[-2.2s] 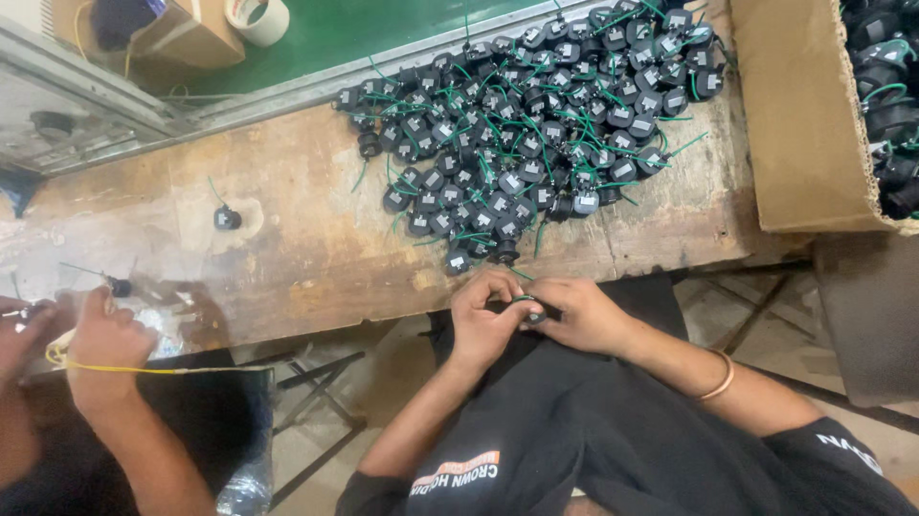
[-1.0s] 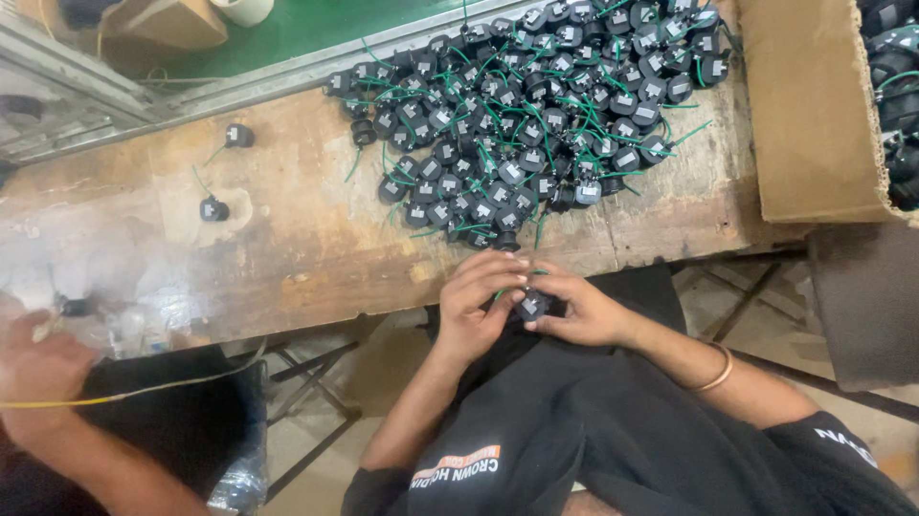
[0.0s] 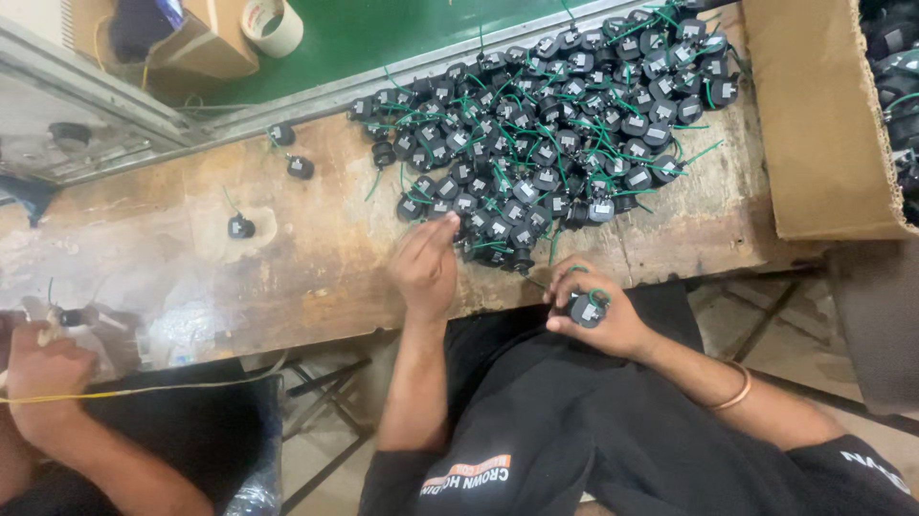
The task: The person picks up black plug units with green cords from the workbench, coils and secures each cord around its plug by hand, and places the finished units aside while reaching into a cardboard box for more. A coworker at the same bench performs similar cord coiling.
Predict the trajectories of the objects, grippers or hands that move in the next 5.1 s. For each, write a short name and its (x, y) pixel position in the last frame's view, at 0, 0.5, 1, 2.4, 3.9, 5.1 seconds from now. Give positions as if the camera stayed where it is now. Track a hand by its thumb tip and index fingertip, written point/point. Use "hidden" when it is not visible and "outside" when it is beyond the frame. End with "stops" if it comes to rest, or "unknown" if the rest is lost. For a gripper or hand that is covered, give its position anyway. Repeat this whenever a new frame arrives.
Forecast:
black plug unit with green cord: (586, 308) (576, 310) (591, 301) (605, 293) (595, 304) hidden
black plug unit with green cord: (458, 226) (543, 308) (562, 299) (579, 280) (585, 279) hidden
black plug unit with green cord: (433, 232) (433, 232) (433, 232) (554, 292) (554, 272) hidden
left hand: (446, 231)/(456, 218) (529, 308)/(527, 298) (398, 257)/(393, 240) (549, 278)/(543, 270) (546, 288)/(520, 288) (464, 271)/(465, 270)
right hand: (546, 325)/(558, 304) (541, 333)/(538, 295) (559, 328)/(550, 288) (564, 306)/(567, 272) (553, 306)/(576, 265) (823, 137)/(833, 77)

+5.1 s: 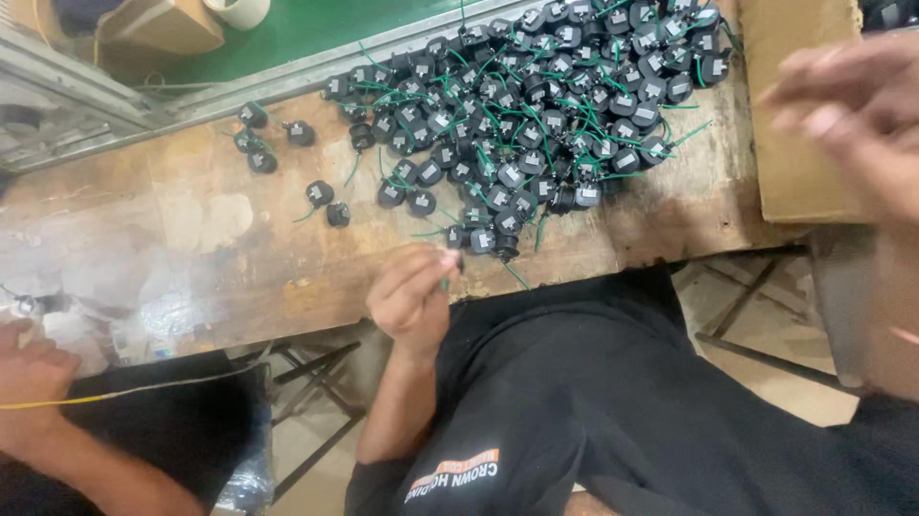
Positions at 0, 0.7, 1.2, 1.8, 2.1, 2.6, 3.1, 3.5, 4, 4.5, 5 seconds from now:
black plug unit with green cord: (454, 262) (543, 309) (558, 297) (554, 314) (554, 317) hidden hidden hidden hidden hidden hidden
black plug unit with green cord: (475, 216) (475, 216) (476, 217) (533, 308) (532, 315) (557, 284) hidden hidden hidden hidden hidden
black plug unit with green cord: (457, 236) (457, 236) (457, 236) (457, 236) (457, 236) (436, 254) (539, 302) (545, 308) (566, 294) (557, 306) (559, 308)
black plug unit with green cord: (421, 202) (421, 202) (421, 202) (421, 202) (421, 202) (421, 202) (421, 202) (421, 202) (439, 242) (530, 305) (526, 309)
left hand: (449, 257)/(450, 257) (544, 293)/(517, 290) (474, 222)/(475, 216) (531, 320)/(515, 304) (473, 271)/(457, 268) (438, 251)/(434, 249) (529, 309)/(525, 294) (462, 240)/(451, 239) (439, 243)/(423, 231) (524, 304)/(522, 296) (470, 257)/(459, 256)
right hand: (815, 117)/(829, 54) (539, 322)/(533, 300) (543, 310)/(526, 276) (532, 340)/(521, 316) (529, 341)/(503, 286) (538, 301)/(524, 271) (528, 324)/(521, 298) (522, 331)/(529, 308) (530, 314)/(540, 291) (530, 328)/(526, 295) (531, 331)/(522, 299)

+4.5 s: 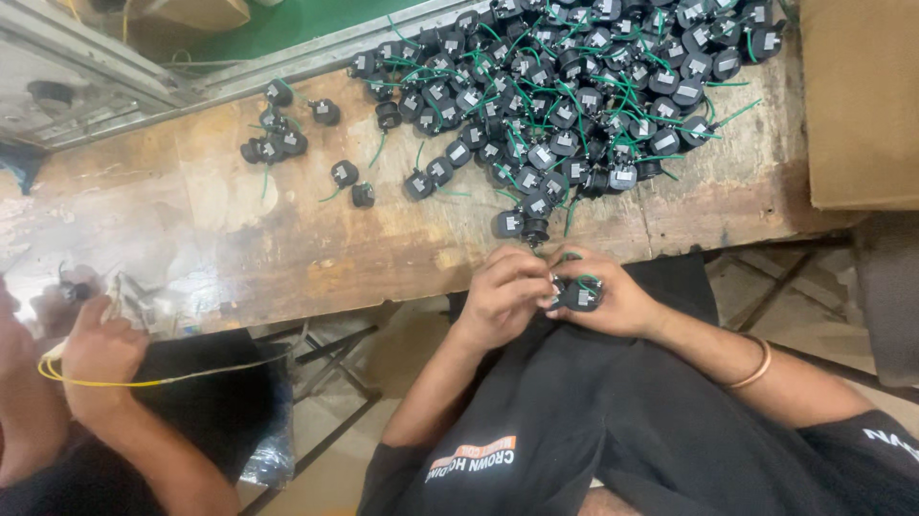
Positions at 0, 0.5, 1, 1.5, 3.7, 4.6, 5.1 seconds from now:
black plug unit with green cord: (582, 294) (584, 295) (608, 260) (606, 275) hidden hidden hidden
black plug unit with green cord: (556, 291) (551, 295) (576, 243) (577, 256) hidden hidden hidden
black plug unit with green cord: (439, 171) (439, 171) (523, 273) (546, 261) hidden hidden hidden
black plug unit with green cord: (419, 185) (419, 185) (419, 185) (419, 185) (470, 228) (567, 296) (571, 286)
black plug unit with green cord: (508, 224) (508, 224) (508, 224) (508, 224) (508, 224) (509, 223) (546, 278)
left hand: (547, 291)/(546, 283) (493, 242)/(481, 241) (517, 256)/(501, 257) (549, 275)/(537, 271) (453, 233)/(447, 228) (513, 224)/(493, 223) (538, 253)/(536, 243)
right hand: (551, 316)/(548, 282) (553, 318)/(544, 286) (581, 279)/(563, 237) (565, 285)/(566, 252) (786, 134)/(813, 73) (549, 313)/(544, 283) (553, 306)/(546, 257)

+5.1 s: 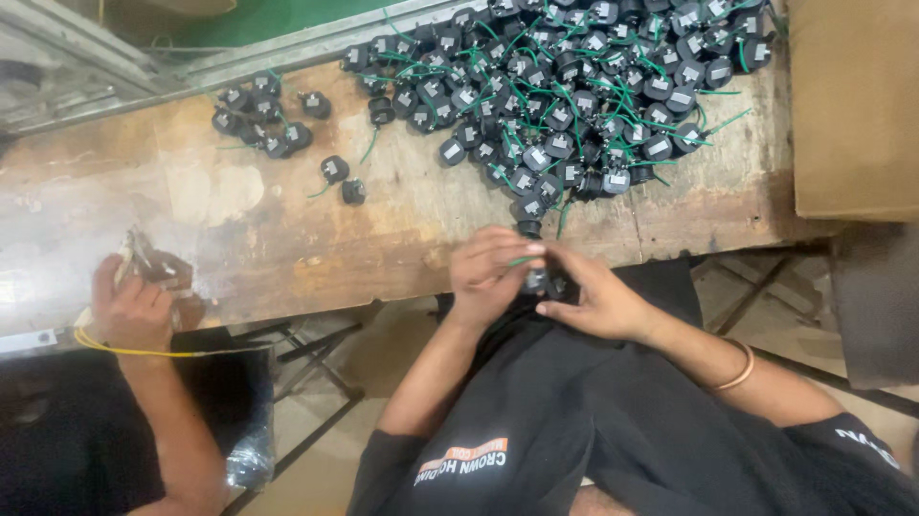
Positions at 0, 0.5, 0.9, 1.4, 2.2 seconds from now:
black plug unit with green cord: (536, 280) (559, 289) (583, 271) (589, 271) (592, 280)
black plug unit with green cord: (498, 173) (498, 173) (498, 173) (454, 192) (559, 282)
left hand: (527, 254)/(526, 244) (558, 279)/(541, 272) (499, 202)/(506, 176) (454, 185)/(457, 174) (568, 263)/(546, 261)
right hand: (542, 306)/(535, 258) (552, 301)/(549, 276) (562, 291)/(561, 266) (574, 285)/(557, 258) (561, 299)/(561, 273)

